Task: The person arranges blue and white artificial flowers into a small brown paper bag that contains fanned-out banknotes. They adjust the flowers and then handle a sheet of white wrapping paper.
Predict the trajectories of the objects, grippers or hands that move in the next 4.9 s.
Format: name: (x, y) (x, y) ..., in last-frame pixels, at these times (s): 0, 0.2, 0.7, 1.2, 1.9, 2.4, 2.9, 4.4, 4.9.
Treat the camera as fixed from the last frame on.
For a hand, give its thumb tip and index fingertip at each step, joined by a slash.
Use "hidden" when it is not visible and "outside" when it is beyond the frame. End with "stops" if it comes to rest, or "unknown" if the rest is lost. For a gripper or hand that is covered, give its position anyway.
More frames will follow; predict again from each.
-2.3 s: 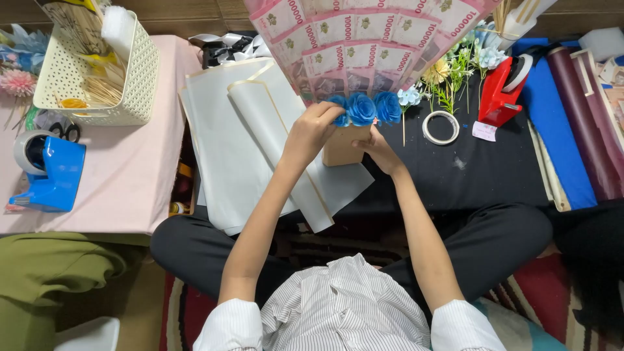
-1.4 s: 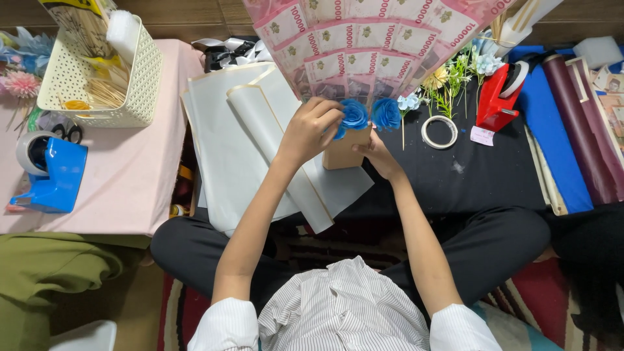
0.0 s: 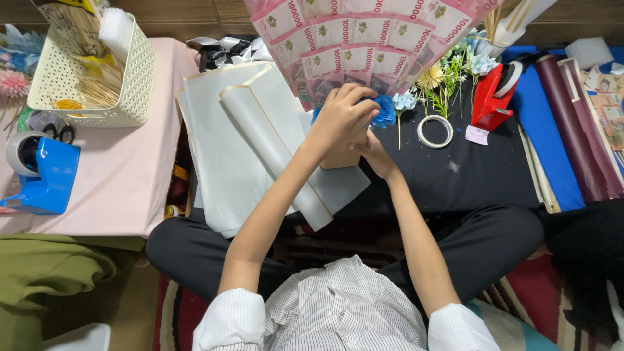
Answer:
left hand: (379, 112)/(373, 110) (394, 111)/(393, 105) (370, 112)/(367, 111) (374, 115)/(383, 103) (365, 112)/(373, 93) (297, 138)/(294, 127) (328, 127)/(323, 133) (338, 119)/(322, 119) (345, 110)/(318, 90)

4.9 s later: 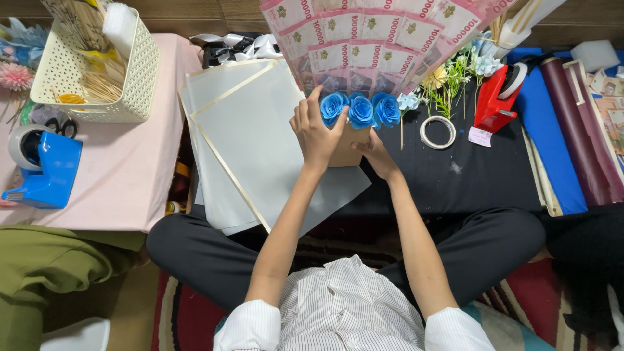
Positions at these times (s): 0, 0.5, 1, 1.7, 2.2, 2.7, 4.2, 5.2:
left hand: (348, 107)/(322, 86) (311, 115)/(300, 97) (319, 148)/(309, 129) (280, 128)/(272, 112) (313, 143)/(312, 129) (328, 156)/(315, 136) (326, 153)/(309, 133) (322, 157)/(309, 135)
right hand: (342, 144)/(357, 119) (346, 143)/(358, 121) (340, 142)/(349, 122) (336, 145)/(346, 125) (333, 147)/(340, 126) (334, 146)/(341, 128) (401, 118)/(403, 115) (342, 114)/(346, 129)

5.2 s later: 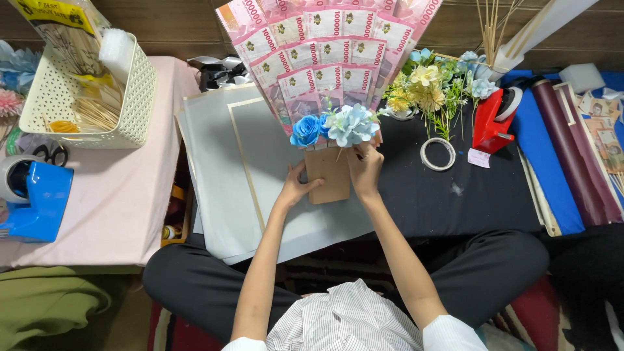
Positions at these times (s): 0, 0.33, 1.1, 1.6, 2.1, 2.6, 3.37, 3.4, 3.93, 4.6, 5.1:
left hand: (326, 180)/(312, 157) (328, 180)/(310, 159) (328, 182)/(311, 158) (328, 180)/(310, 155) (327, 179)/(309, 156) (325, 180)/(307, 155) (320, 180)/(298, 158) stops
right hand: (348, 142)/(352, 156) (349, 134)/(352, 149) (350, 127)/(353, 140) (353, 130)/(351, 132) (355, 134)/(356, 134) (406, 145)/(405, 141) (464, 120)/(468, 115) (464, 119)/(469, 115) (463, 122)/(467, 123) (453, 126)/(453, 125) (454, 129)/(459, 122)

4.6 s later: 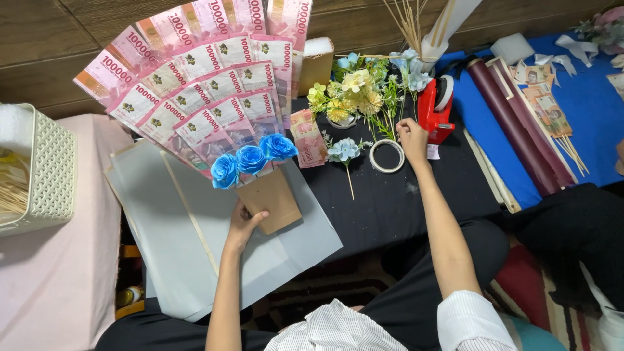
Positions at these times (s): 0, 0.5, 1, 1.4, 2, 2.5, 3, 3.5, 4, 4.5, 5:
right hand: (398, 128)/(397, 127) (396, 134)/(399, 125) (348, 169)/(349, 166) (290, 186)/(290, 188) (271, 159)/(277, 172) (275, 158)/(277, 167) (278, 161)/(281, 165) (286, 170)/(283, 173) (284, 172)/(284, 175) (282, 168)/(286, 175) (291, 164)/(291, 170)

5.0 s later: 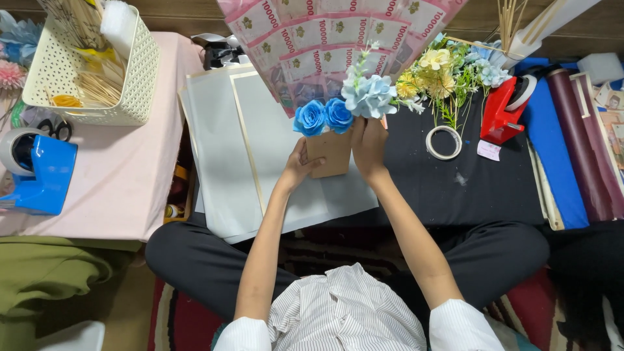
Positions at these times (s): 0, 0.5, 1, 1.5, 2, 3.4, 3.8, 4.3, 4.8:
right hand: (362, 113)/(358, 120) (363, 111)/(360, 120) (360, 125)/(355, 125) (360, 133)/(362, 116) (359, 136)/(355, 123) (351, 140)/(360, 122) (351, 136)/(358, 122) (352, 131)/(358, 126) (351, 123)/(350, 123)

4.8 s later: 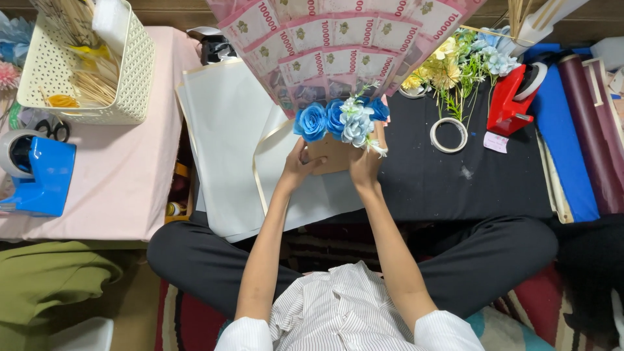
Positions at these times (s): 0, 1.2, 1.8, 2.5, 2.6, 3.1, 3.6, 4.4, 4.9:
right hand: (353, 125)/(352, 124) (353, 129)/(350, 125) (343, 142)/(357, 116) (348, 141)/(356, 116) (343, 142)/(357, 113) (382, 139)/(399, 118) (329, 159)/(341, 133) (334, 134)/(332, 111) (345, 133)/(347, 134)

